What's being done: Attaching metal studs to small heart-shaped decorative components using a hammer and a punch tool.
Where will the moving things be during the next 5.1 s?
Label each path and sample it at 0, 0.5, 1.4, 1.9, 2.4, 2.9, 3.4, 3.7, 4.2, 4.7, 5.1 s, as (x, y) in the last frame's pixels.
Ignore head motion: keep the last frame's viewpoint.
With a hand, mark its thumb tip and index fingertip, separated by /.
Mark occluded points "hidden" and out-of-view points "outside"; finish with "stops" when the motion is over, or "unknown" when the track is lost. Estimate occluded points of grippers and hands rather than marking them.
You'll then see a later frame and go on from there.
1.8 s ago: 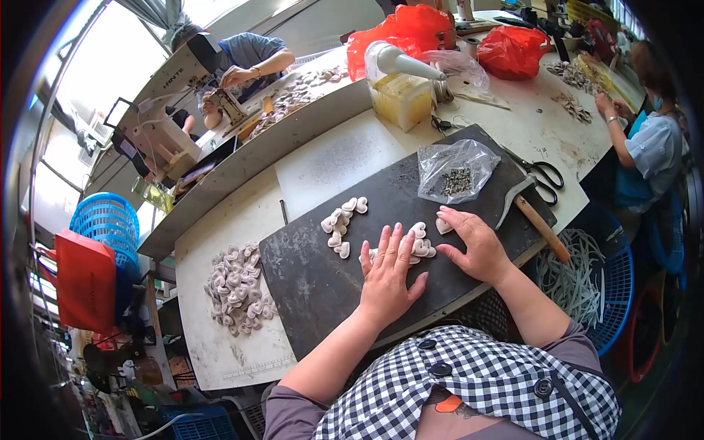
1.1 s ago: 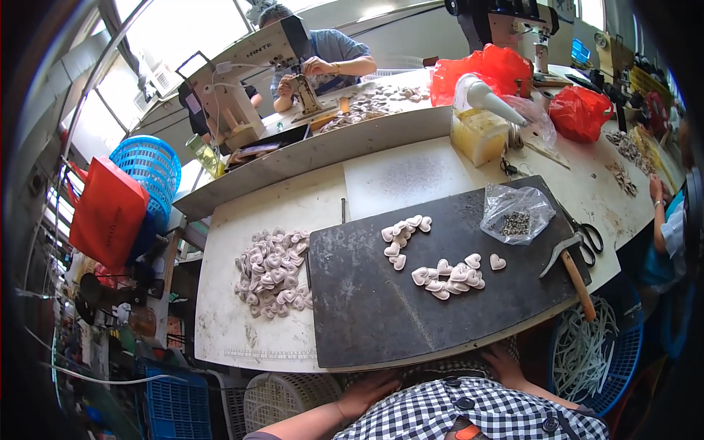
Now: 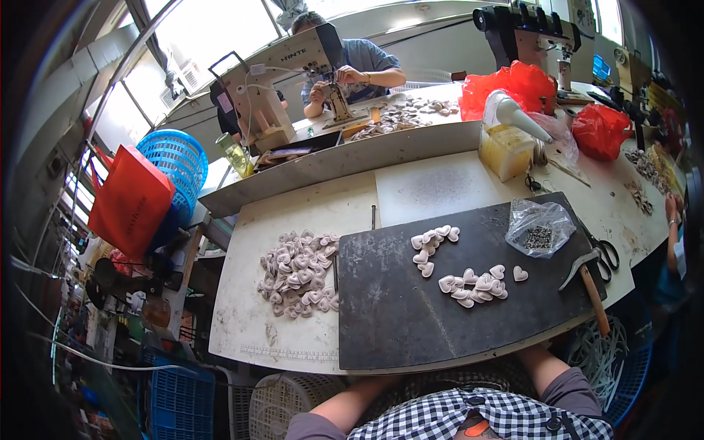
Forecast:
pale pink padded heart: (520, 274) (520, 274) (520, 274) (520, 274) (520, 274) (520, 274) (506, 272) (504, 253) stops
bunch of pale pink hearts: (473, 287) (473, 287) (473, 287) (473, 287) (473, 287) (473, 287) (473, 287) (480, 273) (486, 280) (489, 271) (489, 271)
left hand: (416, 356)/(413, 342) (375, 377)/(368, 373) (367, 397)/(361, 396) (379, 373)/(383, 369) (359, 393)/(358, 391) (346, 380)/(342, 372) (450, 339)/(461, 321) (481, 314)/(482, 275) (482, 301)/(479, 272) (409, 252)/(413, 243) (422, 247)/(422, 233)
right hand: (500, 347)/(500, 331) (506, 346)/(507, 331) (521, 338)/(518, 323) (514, 395)/(516, 390) (522, 381)/(523, 366) (527, 299)/(528, 288) (505, 289)/(505, 272) (503, 293)/(504, 276) (507, 292)/(506, 273) (539, 274)/(538, 262) (532, 247)/(535, 242)

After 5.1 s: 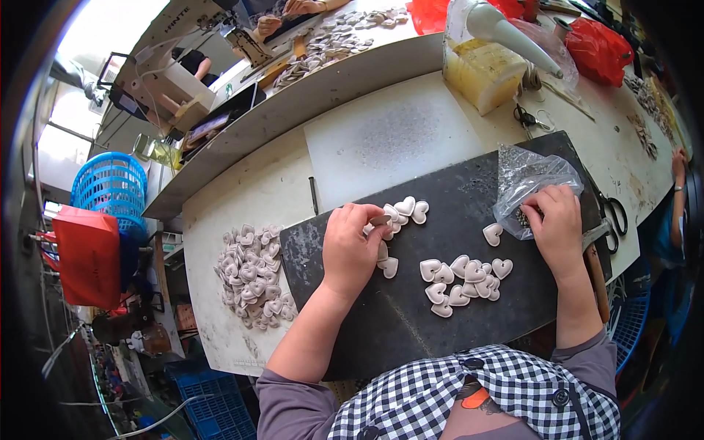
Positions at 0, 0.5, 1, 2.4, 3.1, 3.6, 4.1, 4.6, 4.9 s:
pale pink padded heart: (377, 221) (409, 227) (468, 239) (467, 257) (467, 268) (463, 290) (460, 299) (464, 245) (466, 243)
left hand: (383, 227)/(379, 211) (403, 235)/(407, 220) (466, 249)/(463, 239) (469, 266)/(467, 256) (469, 278)/(467, 268) (463, 299)/(463, 290) (464, 305)/(458, 299) (377, 261)/(368, 255) (391, 253)/(376, 245)
right hand: (528, 210)/(532, 204) (532, 207)/(534, 200) (489, 246)/(497, 239) (477, 257)/(481, 252) (478, 267)/(485, 264) (475, 294)/(482, 275) (470, 304)/(472, 294) (480, 250)/(480, 240) (538, 217)/(541, 208)

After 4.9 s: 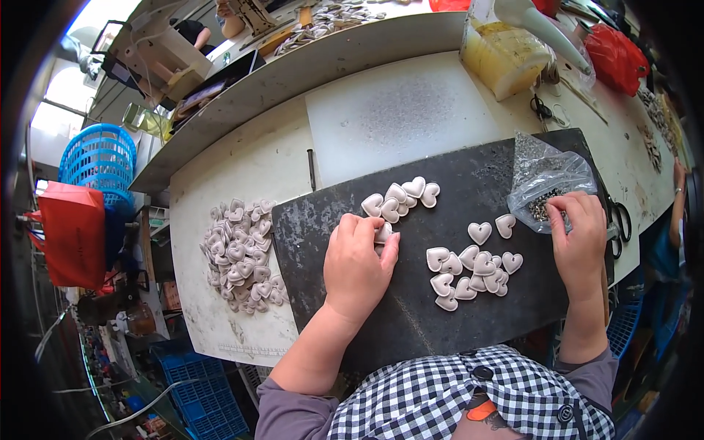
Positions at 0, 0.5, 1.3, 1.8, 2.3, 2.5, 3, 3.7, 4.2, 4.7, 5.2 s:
pale pink padded heart: (383, 231) (351, 226) (352, 225) (460, 258) (470, 264) (472, 270) (475, 297) (439, 256) stops
pale pink padded heart: (390, 251) (390, 251) (390, 251) (390, 251) (390, 251) (390, 251) (390, 251) (389, 248) (389, 247) (461, 254) (473, 266)
left hand: (394, 236)/(378, 226) (335, 226)/(331, 227) (356, 236)/(349, 220) (457, 266)/(456, 256) (465, 276)/(465, 262) (469, 283)/(468, 268) (471, 306)/(472, 295) (438, 253)/(439, 232) (386, 253)/(387, 239) (466, 265)/(468, 233) (475, 277)/(474, 264)
right hand: (552, 211)/(556, 203) (539, 202)/(546, 201) (554, 204)/(556, 199) (478, 270)/(485, 263) (473, 272)/(484, 261) (474, 277)/(483, 268) (483, 298)/(491, 289) (535, 205)/(540, 201) (539, 200)/(544, 194) (523, 247)/(526, 241) (485, 273)/(494, 263)

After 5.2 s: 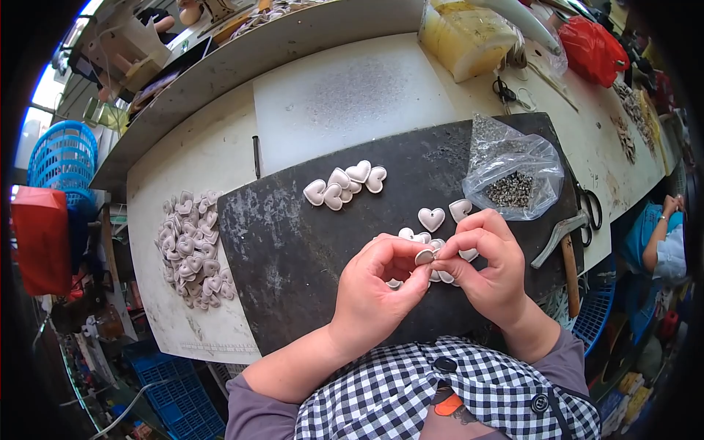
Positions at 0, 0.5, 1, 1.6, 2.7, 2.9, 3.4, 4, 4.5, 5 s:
pale pink padded heart: (425, 256) (429, 273) (406, 257) (363, 245) hidden hidden hidden hidden hidden hidden
pale pink padded heart: (315, 191) (315, 191) (315, 191) (303, 210) (415, 255) (414, 258) (417, 277) (384, 252) (378, 242) (378, 242)
pale pink padded heart: (332, 197) (332, 197) (332, 197) (332, 197) (332, 197) (332, 197) (332, 197) (332, 197) (334, 210) (410, 245)
left hand: (427, 268)/(425, 255) (432, 283)/(430, 273) (400, 272)/(404, 249) (311, 217)/(300, 211) (411, 262)/(414, 241) (416, 270)/(416, 254) (420, 286)/(419, 274) (389, 264)/(383, 243) (345, 219)/(327, 210) (413, 257)/(411, 240)
right hand: (438, 264)/(447, 253) (441, 275)/(446, 267) (474, 233)/(481, 225) (496, 194)/(499, 187) (422, 260)/(429, 249) (424, 265)/(433, 257) (431, 275)/(437, 268) (491, 196)/(496, 192) (507, 197)/(508, 190) (425, 254)/(430, 244)

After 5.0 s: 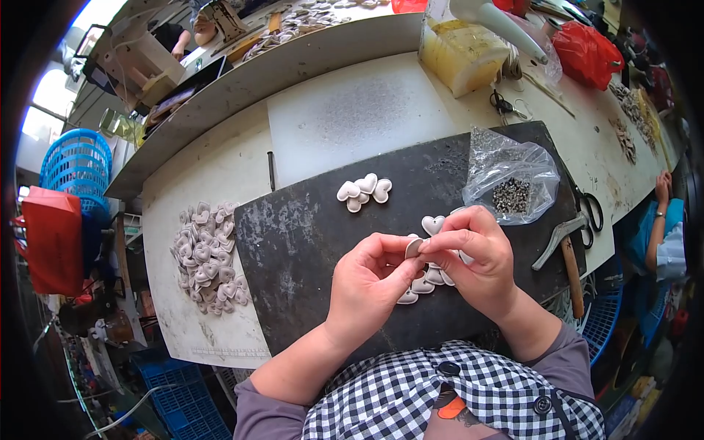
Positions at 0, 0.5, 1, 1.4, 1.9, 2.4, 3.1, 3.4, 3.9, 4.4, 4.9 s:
pale pink padded heart: (414, 249) (418, 254) (417, 266) (428, 274) (420, 264) (371, 254) (390, 256) stops
pale pink padded heart: (349, 191) (349, 191) (349, 191) (349, 191) (349, 191) (349, 191) (351, 188) (328, 210) (391, 229) (406, 251) (406, 253)
left hand: (417, 260)/(415, 245) (421, 266)/(421, 252) (419, 274)/(421, 263) (418, 283)/(424, 276) (406, 276)/(415, 277) (370, 264)/(362, 247) (344, 200)/(350, 177) (337, 216)/(320, 207) (391, 237)/(385, 225) (406, 261)/(404, 245) (405, 264)/(404, 250)
right hand: (428, 257)/(432, 247) (434, 260)/(437, 252) (431, 268)/(435, 261) (434, 275)/(445, 262) (430, 267)/(437, 257) (484, 218)/(489, 213) (492, 205)/(492, 197) (492, 204)/(496, 198) (427, 239)/(431, 233) (414, 257)/(423, 249) (413, 256)/(421, 250)

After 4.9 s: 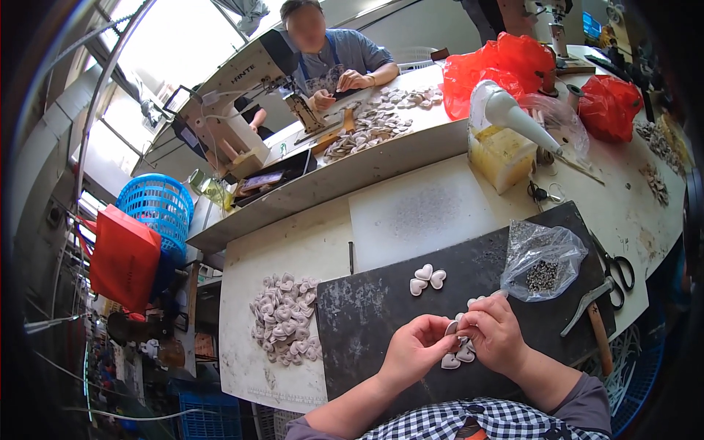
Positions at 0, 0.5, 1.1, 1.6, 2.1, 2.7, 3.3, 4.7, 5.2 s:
pale pink padded heart: (452, 327) (450, 340) (456, 346) (456, 346) (460, 348) (458, 350) (456, 356) (436, 328) hidden
pale pink padded heart: (418, 286) (418, 286) (418, 286) (418, 286) (418, 286) (418, 286) (418, 286) (418, 301) (458, 326)
left hand: (453, 336)/(453, 326) (451, 348)/(452, 339) (450, 354)/(458, 344) (454, 353)/(460, 344) (458, 354)/(462, 346) (459, 359)/(458, 348) (453, 362)/(456, 353) (422, 307)/(417, 296) (462, 339)/(462, 326)
right hand: (459, 330)/(465, 325) (460, 344)/(464, 338) (467, 348)/(470, 339) (466, 350)/(468, 343) (472, 350)/(475, 345) (469, 351)/(473, 346) (465, 359)/(472, 345) (536, 286)/(536, 279) (472, 333)/(476, 323)

